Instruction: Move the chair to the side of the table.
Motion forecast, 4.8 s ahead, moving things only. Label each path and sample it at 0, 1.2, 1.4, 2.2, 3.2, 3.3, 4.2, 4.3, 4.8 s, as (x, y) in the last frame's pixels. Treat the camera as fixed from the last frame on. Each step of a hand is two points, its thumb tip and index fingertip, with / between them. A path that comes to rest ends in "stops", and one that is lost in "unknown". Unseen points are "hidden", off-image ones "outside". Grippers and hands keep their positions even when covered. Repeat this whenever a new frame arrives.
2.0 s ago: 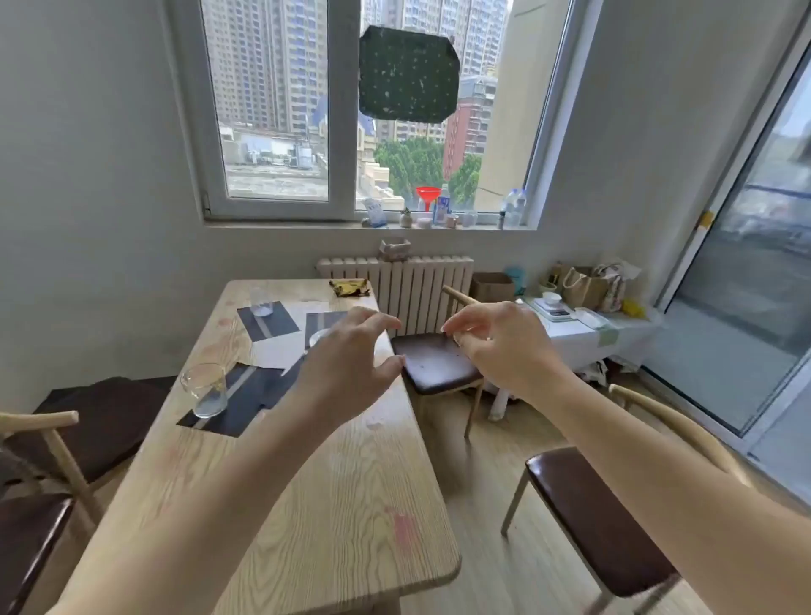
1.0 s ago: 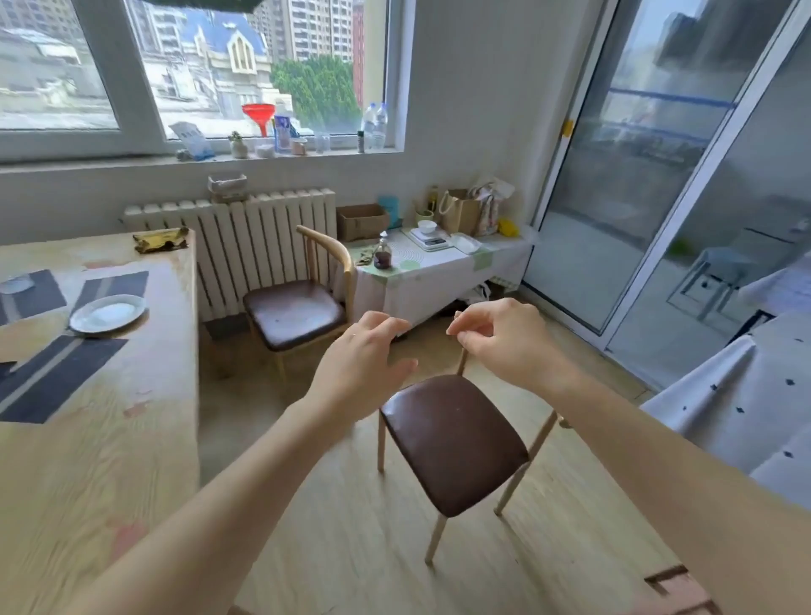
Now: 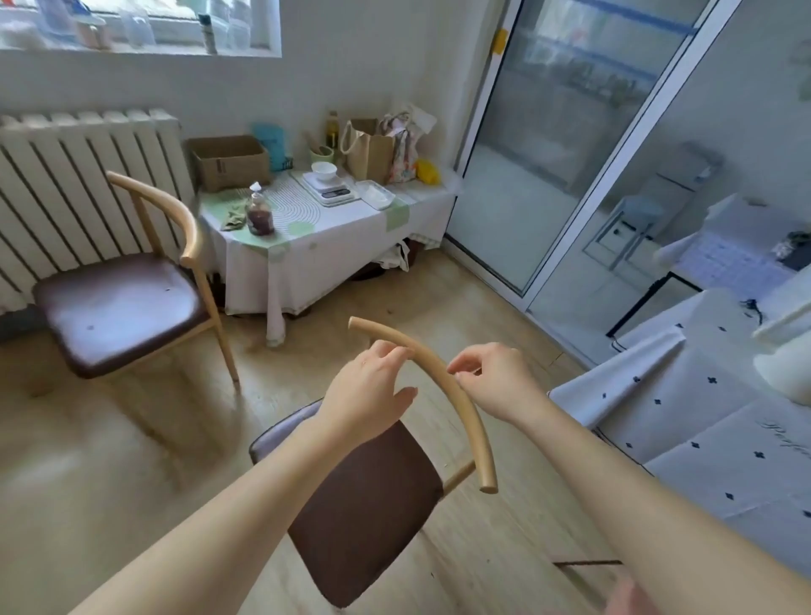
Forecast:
wooden chair with brown seat: (374, 488) (376, 470) (354, 466) (246, 465) (71, 531) (70, 533) (61, 551) (44, 564) (6, 569)
left hand: (418, 378)/(417, 342) (425, 399)/(415, 375) (410, 399)/(398, 376) (249, 438)/(232, 418) outside outside outside outside outside
right hand: (458, 372)/(444, 374) (457, 433)/(465, 403) (428, 422)/(440, 418) (287, 439)/(302, 436) (80, 531)/(121, 522) (83, 537)/(124, 528) (101, 540)/(141, 474) (80, 553)/(127, 483) (3, 569)/(53, 495)

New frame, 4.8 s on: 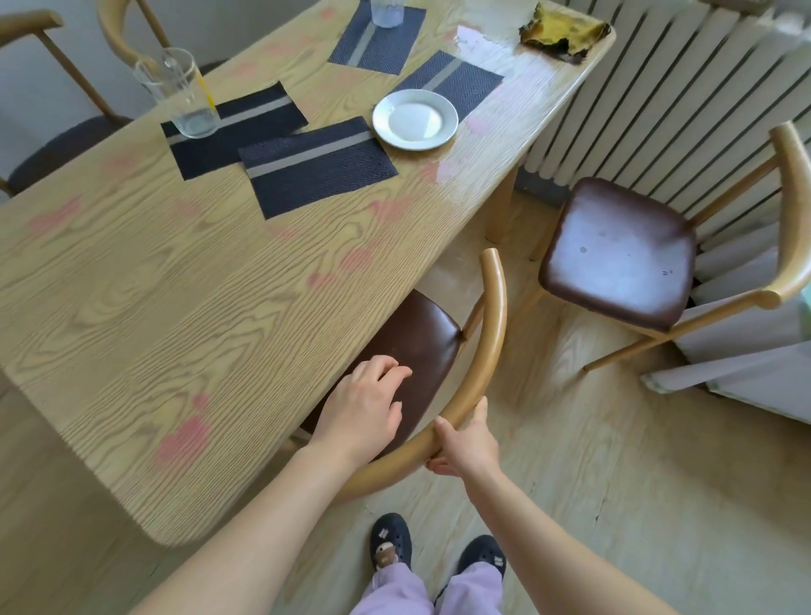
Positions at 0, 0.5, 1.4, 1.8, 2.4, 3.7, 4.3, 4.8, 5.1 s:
wooden chair with brown seat: (412, 361) (411, 345) (412, 297) stops
wooden chair with brown seat: (636, 254) (636, 254) (636, 254) (636, 254) (636, 254) (644, 249) (614, 263) (584, 259) (563, 248)
left hand: (401, 394)/(410, 362) (384, 382)/(393, 348) (582, 305)/(602, 256) (741, 245)/(764, 201) outside (765, 231)/(772, 215) (704, 247)/(707, 229) (640, 238)/(645, 220) (611, 237)/(614, 220)
right hand: (436, 418)/(486, 394) (411, 391)/(461, 370) (622, 309)/(616, 299) (790, 242)/(773, 238) outside (729, 294)/(754, 303) (700, 302)/(719, 317) (659, 304)/(691, 310) (622, 285)/(655, 290)

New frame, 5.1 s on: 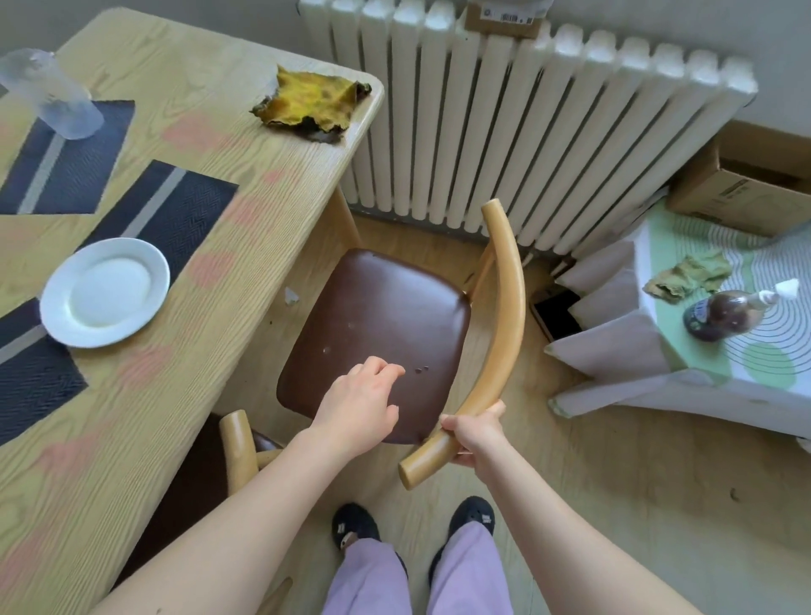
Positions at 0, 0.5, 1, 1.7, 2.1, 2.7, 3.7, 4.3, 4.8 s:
wooden chair with brown seat: (209, 482) (209, 482) (209, 482) (239, 560) (256, 546) (257, 557) (206, 610) stops
wooden chair with brown seat: (399, 345) (343, 344) (337, 326) (328, 311) (334, 318) stops
left hand: (397, 394)/(405, 359) (316, 398)/(316, 361) (262, 396)/(273, 361) (245, 444)/(219, 408) (246, 453)/(241, 423) (240, 467)/(239, 431) outside unknown
right hand: (443, 421)/(490, 403) (382, 411)/(420, 386) (337, 395)/(386, 363) (308, 382)/(362, 349) (302, 457)/(324, 430) (245, 529)/(270, 522) outside outside outside

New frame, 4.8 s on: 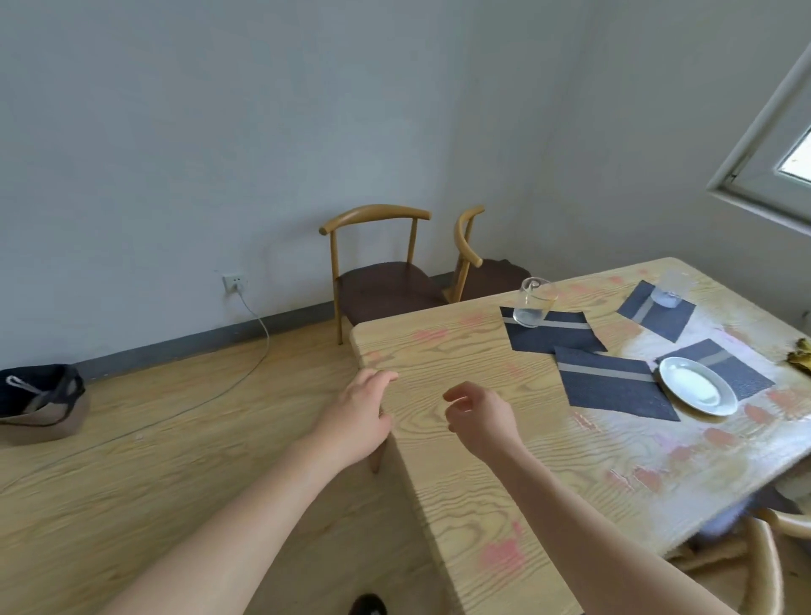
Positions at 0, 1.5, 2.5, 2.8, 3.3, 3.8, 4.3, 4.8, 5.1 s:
wooden chair with brown seat: (387, 285) (387, 285) (375, 284) (379, 296) (378, 308) (394, 328) (414, 349) (426, 369) (432, 380)
left hand: (396, 404)/(401, 361) (316, 195)/(327, 187) (350, 205)/(355, 193) (351, 218)/(353, 207) (347, 227)/(353, 218) (356, 246)/(363, 242) (385, 262)/(391, 248) (394, 277)/(407, 261) (405, 280)/(418, 268)
right hand: (458, 412)/(443, 401) (345, 207)/(339, 204) (375, 206)/(373, 205) (376, 211)/(375, 211) (380, 224)/(379, 224) (390, 242)/(389, 241) (409, 263)/(411, 263) (414, 277)/(416, 277) (425, 283)/(430, 283)

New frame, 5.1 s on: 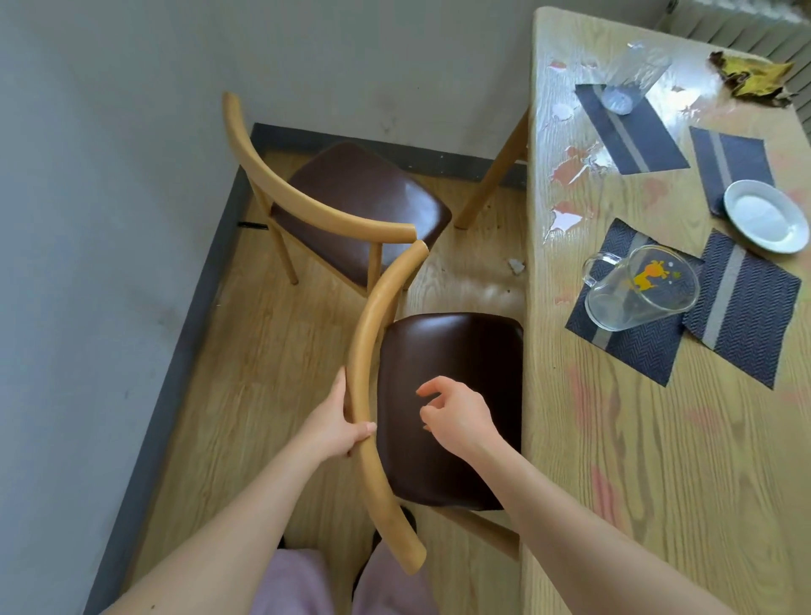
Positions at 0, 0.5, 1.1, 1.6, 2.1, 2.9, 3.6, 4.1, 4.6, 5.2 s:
wooden chair with brown seat: (437, 406) (436, 406) (473, 407) (484, 387) stops
wooden chair with brown seat: (348, 213) (348, 213) (348, 213) (348, 213) (348, 213) (348, 213) (356, 212) (390, 210) (427, 208) (455, 189)
left hand: (375, 424)/(341, 361) (371, 413)/(346, 349) (440, 416)/(416, 349) (420, 382)/(413, 326) (294, 292)/(290, 241) (281, 168)/(271, 126) (303, 188)/(265, 162) (339, 181)/(302, 134) (376, 169)/(350, 130) (411, 140)/(403, 98)
right hand: (426, 403)/(420, 386) (424, 399)/(416, 384) (472, 383)/(461, 366) (461, 391)/(449, 373) (374, 300)/(362, 282) (370, 187)/(359, 178) (387, 227)/(376, 219) (409, 233)/(402, 226) (448, 231)/(439, 227) (434, 203)/(444, 208)

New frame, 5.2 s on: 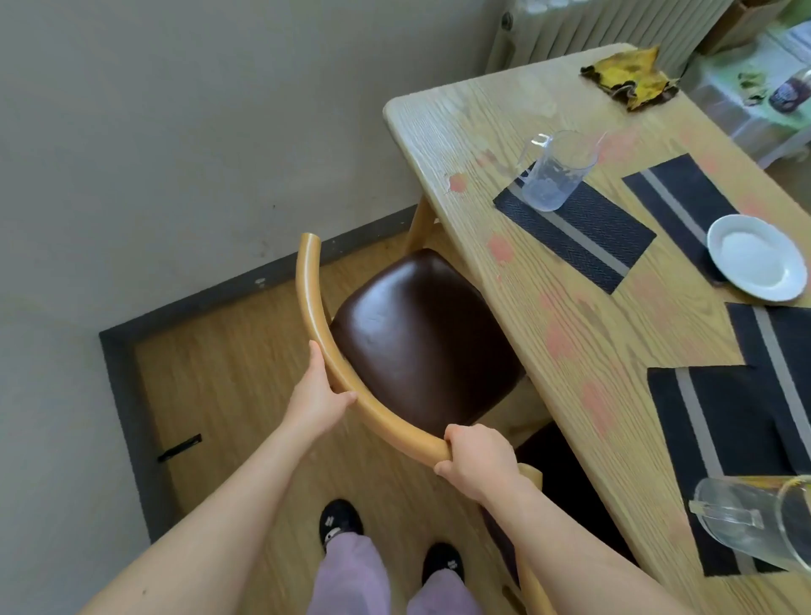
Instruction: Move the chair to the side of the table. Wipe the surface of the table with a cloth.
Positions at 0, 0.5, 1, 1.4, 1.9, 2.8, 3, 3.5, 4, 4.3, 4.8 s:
wooden chair with brown seat: (558, 507) (558, 507) (558, 507) (558, 507) (558, 507) (568, 592) (579, 585) (622, 552) hidden hidden hidden
wooden chair with brown seat: (412, 353) (437, 349) (436, 345) (440, 334) (445, 340) (454, 348) (454, 348) (454, 348) (454, 348) (454, 348) hidden
left hand: (357, 392)/(309, 335) (395, 370)/(356, 311) (401, 364)/(360, 306) (418, 349)/(378, 293) (462, 400)/(433, 411) (531, 516)/(510, 529) (538, 512)/(517, 521) (548, 330)/(542, 311) (512, 182)/(517, 135) (549, 107)/(562, 64) (627, 49)/(636, 16)
right hand: (435, 456)/(444, 443) (459, 471)/(447, 433) (460, 434)/(450, 397) (475, 416)/(467, 382) (508, 445)/(514, 429) outside/(561, 603) (549, 588)/(563, 580) (613, 328)/(593, 327) (573, 200)/(556, 213) (622, 111)/(605, 137) (708, 56)/(687, 74)

